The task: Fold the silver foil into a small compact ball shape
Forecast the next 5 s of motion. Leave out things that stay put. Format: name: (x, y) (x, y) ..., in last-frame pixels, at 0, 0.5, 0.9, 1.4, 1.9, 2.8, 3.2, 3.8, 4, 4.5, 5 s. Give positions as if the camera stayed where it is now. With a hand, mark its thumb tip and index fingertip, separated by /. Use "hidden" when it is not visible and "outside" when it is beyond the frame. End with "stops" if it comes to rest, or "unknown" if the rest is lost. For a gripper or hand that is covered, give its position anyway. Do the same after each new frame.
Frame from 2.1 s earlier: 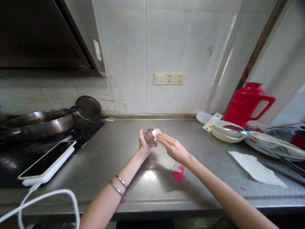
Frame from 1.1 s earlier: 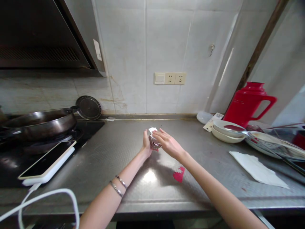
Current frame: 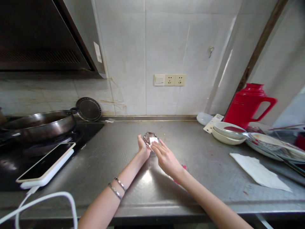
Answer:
small faceted glass dish: (151, 140) (152, 140) (152, 140) (154, 141) (154, 141) (159, 140) (158, 141) stops
small white wipe: (153, 141) (158, 131) (167, 132) (173, 145) (173, 150) hidden hidden (165, 139) (166, 138) (161, 133) (158, 132)
right hand: (160, 153)/(148, 147) (166, 140)/(158, 133) (173, 129)/(167, 128) (163, 136)/(166, 141) (157, 140)/(163, 145) (158, 138)/(162, 140) (156, 140)/(161, 143) (169, 133)/(167, 127) (168, 134)/(168, 127) (161, 134)/(162, 132) (162, 136)/(161, 136)

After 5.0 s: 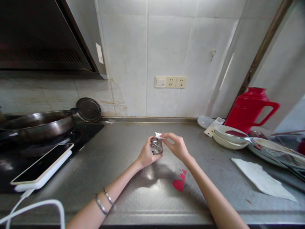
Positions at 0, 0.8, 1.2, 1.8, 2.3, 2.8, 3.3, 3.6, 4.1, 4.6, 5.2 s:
small white wipe: (158, 135) (158, 138) (155, 141) (157, 141) (161, 139) (156, 142) (161, 136) (156, 141) (155, 142) (165, 132) (158, 139)
left hand: (162, 156)/(156, 138) (163, 157)/(157, 139) (162, 156)/(158, 140) (164, 158)/(160, 142) (164, 157)/(160, 141) (165, 152)/(160, 141) (165, 157)/(159, 139) (163, 154)/(157, 140) (160, 152)/(156, 142) (164, 152)/(158, 141) (159, 144)/(156, 140)
right hand: (163, 140)/(161, 139) (161, 140)/(158, 137) (159, 146)/(153, 144) (162, 145)/(156, 143) (163, 138)/(160, 144) (163, 144)/(157, 143) (163, 137)/(161, 142) (160, 143)/(155, 142) (157, 150)/(152, 151) (167, 136)/(163, 134) (162, 143)/(156, 139)

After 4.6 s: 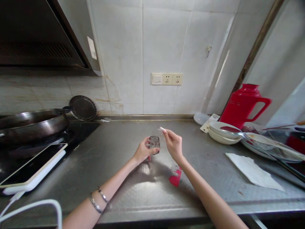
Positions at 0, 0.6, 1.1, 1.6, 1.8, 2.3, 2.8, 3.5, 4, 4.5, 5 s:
small white wipe: (161, 129) (154, 136) (157, 133) (153, 132) (157, 133) (156, 135) (155, 135) (149, 138) (154, 135) stops
left hand: (160, 149)/(154, 139) (154, 141)/(152, 137) (154, 142)/(153, 139) (152, 138)/(155, 140) (152, 143)/(152, 134) (158, 154)/(150, 133) (158, 157)/(153, 136) unknown
right hand: (163, 132)/(159, 131) (157, 140)/(151, 136) (161, 132)/(155, 132) (148, 151)/(151, 131) (150, 148)/(153, 131) (151, 144)/(152, 136) (157, 137)/(153, 137) (153, 147)/(146, 145) (157, 137)/(152, 136) (155, 146)/(147, 142) (158, 137)/(153, 133)

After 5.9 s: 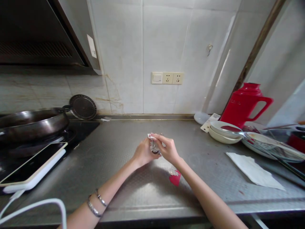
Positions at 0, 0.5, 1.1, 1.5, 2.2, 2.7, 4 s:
small faceted glass dish: (154, 146) (152, 141) (154, 142) (150, 141) (151, 141) (149, 138) (153, 141)
small white wipe: (151, 136) (150, 140) (157, 134) (151, 138) (152, 135) (153, 140) (156, 131)
left hand: (160, 154)/(156, 138) (158, 150)/(151, 131) (162, 152)/(157, 138) (158, 149)/(155, 140) (158, 148)/(155, 141) (156, 143)/(152, 139) (157, 156)/(150, 129)
right hand: (155, 140)/(149, 137) (155, 148)/(148, 145) (160, 135)/(156, 134) (153, 147)/(146, 143) (156, 140)/(151, 136) (158, 141)/(153, 138) (151, 146)/(152, 132)

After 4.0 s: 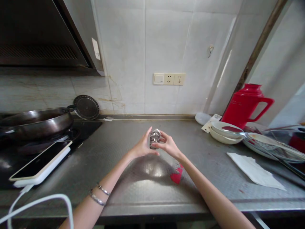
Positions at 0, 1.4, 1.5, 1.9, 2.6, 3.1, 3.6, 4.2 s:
small white wipe: (157, 130) (156, 132) (156, 131) (160, 126) (151, 135) (159, 131) (153, 134) (155, 133)
left hand: (158, 154)/(152, 128) (159, 151)/(153, 132) (159, 150)/(153, 131) (156, 148)/(151, 130) (155, 152)/(154, 133) (156, 150)/(151, 134) (159, 151)/(154, 136) (162, 149)/(154, 138)
right hand: (153, 145)/(153, 131) (161, 138)/(155, 133) (161, 138)/(155, 133) (165, 132)/(160, 127) (154, 139)/(148, 136) (162, 132)/(157, 133) (158, 137)/(152, 134) (161, 138)/(154, 134)

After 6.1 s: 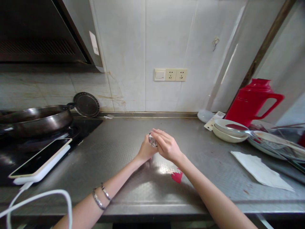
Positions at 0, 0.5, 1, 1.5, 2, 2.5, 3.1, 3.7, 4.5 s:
small faceted glass dish: (152, 140) (152, 136) (154, 138) (153, 139) (151, 135) (152, 136) (149, 133) (153, 136) (152, 136)
small white wipe: (151, 134) (149, 137) (158, 129) (152, 134) (149, 137) (154, 132) (153, 134) (156, 129) (154, 129)
left hand: (162, 146)/(158, 138) (159, 145)/(153, 137) (161, 148)/(155, 137) (163, 148)/(156, 135) (159, 145)/(153, 138) (160, 144)/(154, 136) (159, 139)/(153, 133) (162, 146)/(158, 139) (158, 140)/(159, 138)
right hand: (158, 140)/(149, 135) (154, 145)/(146, 143) (163, 133)/(157, 130) (158, 142)/(149, 137) (157, 141)/(149, 138) (159, 136)/(154, 132) (158, 140)/(151, 136) (160, 137)/(154, 129) (151, 147)/(153, 127)

